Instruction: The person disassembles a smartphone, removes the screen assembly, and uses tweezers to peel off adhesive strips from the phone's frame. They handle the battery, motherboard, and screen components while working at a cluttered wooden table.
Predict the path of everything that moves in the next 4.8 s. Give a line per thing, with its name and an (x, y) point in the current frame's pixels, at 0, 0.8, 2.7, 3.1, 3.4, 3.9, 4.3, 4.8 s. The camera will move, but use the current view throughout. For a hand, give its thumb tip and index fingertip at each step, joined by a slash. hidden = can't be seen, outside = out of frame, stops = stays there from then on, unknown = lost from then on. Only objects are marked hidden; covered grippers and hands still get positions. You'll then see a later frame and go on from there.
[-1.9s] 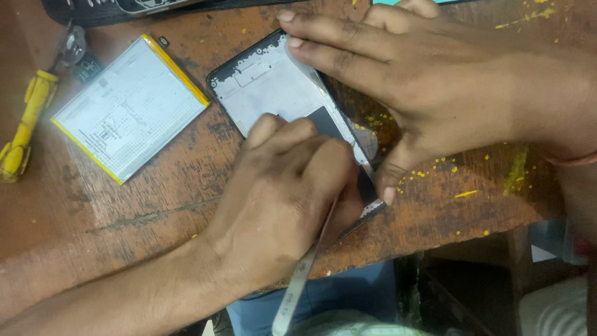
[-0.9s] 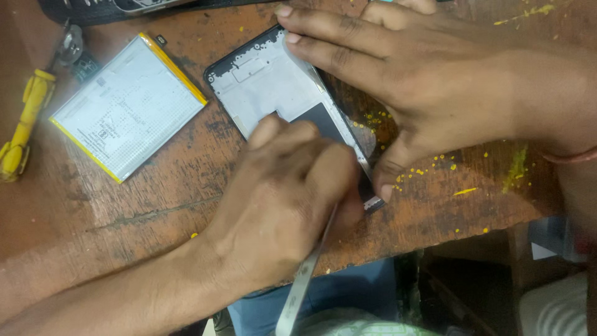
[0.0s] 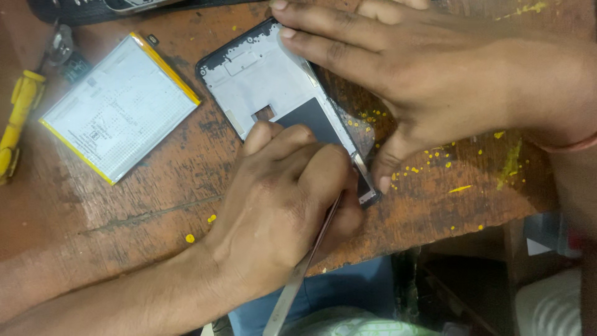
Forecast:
metal tweezers: (309, 254) (314, 265) (327, 265) (325, 266) (328, 268) (327, 262) stops
left hand: (348, 203)/(335, 200) (349, 203)/(340, 199) (362, 223)/(345, 213) (364, 223)/(349, 214) (361, 227)/(349, 217) (359, 213)/(346, 209) (361, 218)/(347, 215) (360, 220)/(349, 213)

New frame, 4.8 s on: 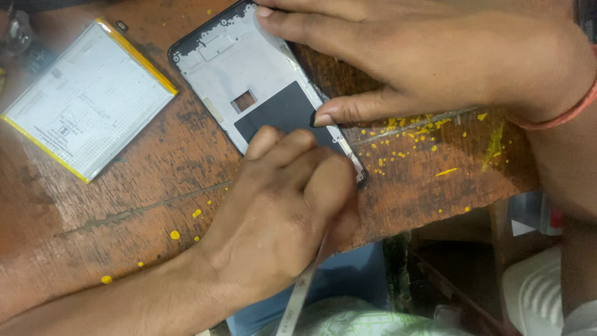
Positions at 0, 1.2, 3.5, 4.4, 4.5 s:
metal tweezers: (315, 259) (314, 259) (315, 267) (316, 272) (316, 272)
left hand: (347, 213)/(335, 207) (345, 210)/(336, 205) (353, 227)/(341, 209) (352, 225)/(345, 207) (348, 224)/(342, 205)

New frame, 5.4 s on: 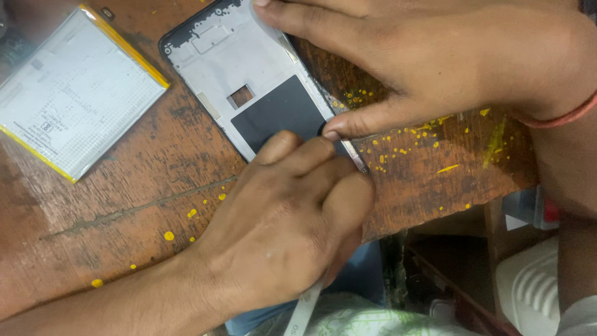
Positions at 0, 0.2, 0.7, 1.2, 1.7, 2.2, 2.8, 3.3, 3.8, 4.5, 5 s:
smartphone frame with black pad: (263, 100) (264, 100) (267, 100) (270, 100) (282, 112) (291, 111) (272, 125) (266, 121) stops
metal tweezers: (317, 280) (318, 277) (319, 285) (320, 277) (341, 275) (337, 256) (333, 232) stops
left hand: (357, 225)/(349, 210) (352, 226)/(347, 209) (360, 229)/(352, 218) (361, 232)/(349, 224) (371, 236)/(363, 235) (377, 217)/(393, 205) (367, 188)/(376, 172) (370, 180)/(381, 170) (370, 179)/(383, 167) (372, 183)/(384, 172) (370, 177)/(382, 166)

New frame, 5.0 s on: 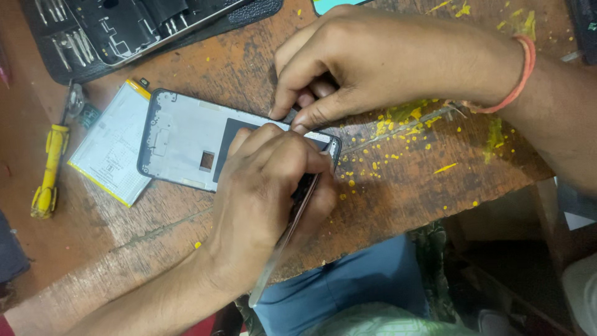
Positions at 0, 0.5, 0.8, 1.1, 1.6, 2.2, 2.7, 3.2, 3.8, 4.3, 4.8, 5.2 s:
left hand: (327, 182)/(321, 172) (327, 181)/(323, 171) (326, 181)/(322, 172) (328, 187)/(324, 174) (328, 189)/(321, 176) (329, 187)/(322, 176) (327, 187)/(320, 174) (326, 193)/(319, 182) (328, 197)/(321, 189) (326, 193)/(322, 175) (328, 196)/(320, 184) (327, 193)/(322, 180)

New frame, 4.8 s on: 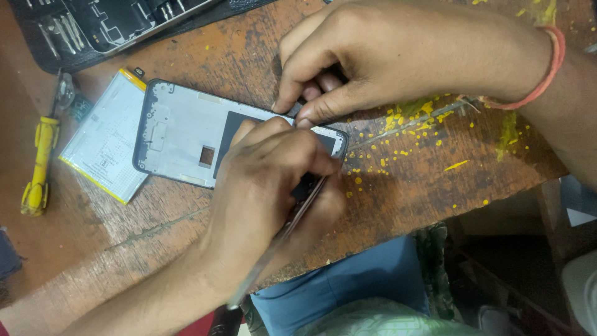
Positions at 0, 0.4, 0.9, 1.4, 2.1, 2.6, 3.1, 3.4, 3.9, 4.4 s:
metal tweezers: (287, 231) (291, 227) (290, 225) (292, 224) (286, 226) (290, 225) (285, 222) (275, 228) (265, 186) (261, 206)
left hand: (333, 191)/(325, 179) (332, 188)/(327, 175) (335, 185)/(326, 176) (334, 184)/(329, 171) (334, 186)/(328, 175) (330, 184)/(326, 174) (329, 187)/(320, 179) (331, 189)/(318, 183) (326, 182)/(319, 175) (326, 182)/(318, 174)

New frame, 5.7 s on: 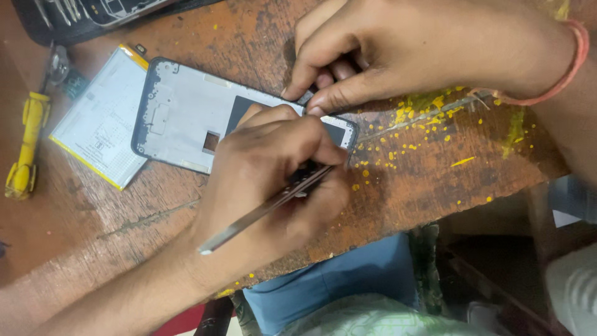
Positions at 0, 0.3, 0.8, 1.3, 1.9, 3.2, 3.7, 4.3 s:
smartphone frame with black pad: (243, 127) (243, 129) (235, 129) (241, 127) (240, 128) (247, 147) (234, 142) (227, 140)
metal tweezers: (276, 201) (250, 206) (259, 200) (266, 201) (226, 183) (173, 177) (184, 179) (187, 175)
left hand: (337, 177)/(326, 170) (318, 190)/(309, 173) (326, 174)/(301, 171) (331, 171)/(305, 173) (310, 145)/(287, 139) (261, 113)/(243, 120) (265, 125)/(252, 122) (272, 123)/(255, 118)
right hand: (322, 110)/(298, 94) (321, 105)/(299, 94) (314, 113)/(294, 90) (323, 119)/(298, 93) (332, 103)/(305, 85) (379, 126)/(385, 86) (373, 184)/(357, 138) (389, 188)/(359, 129)

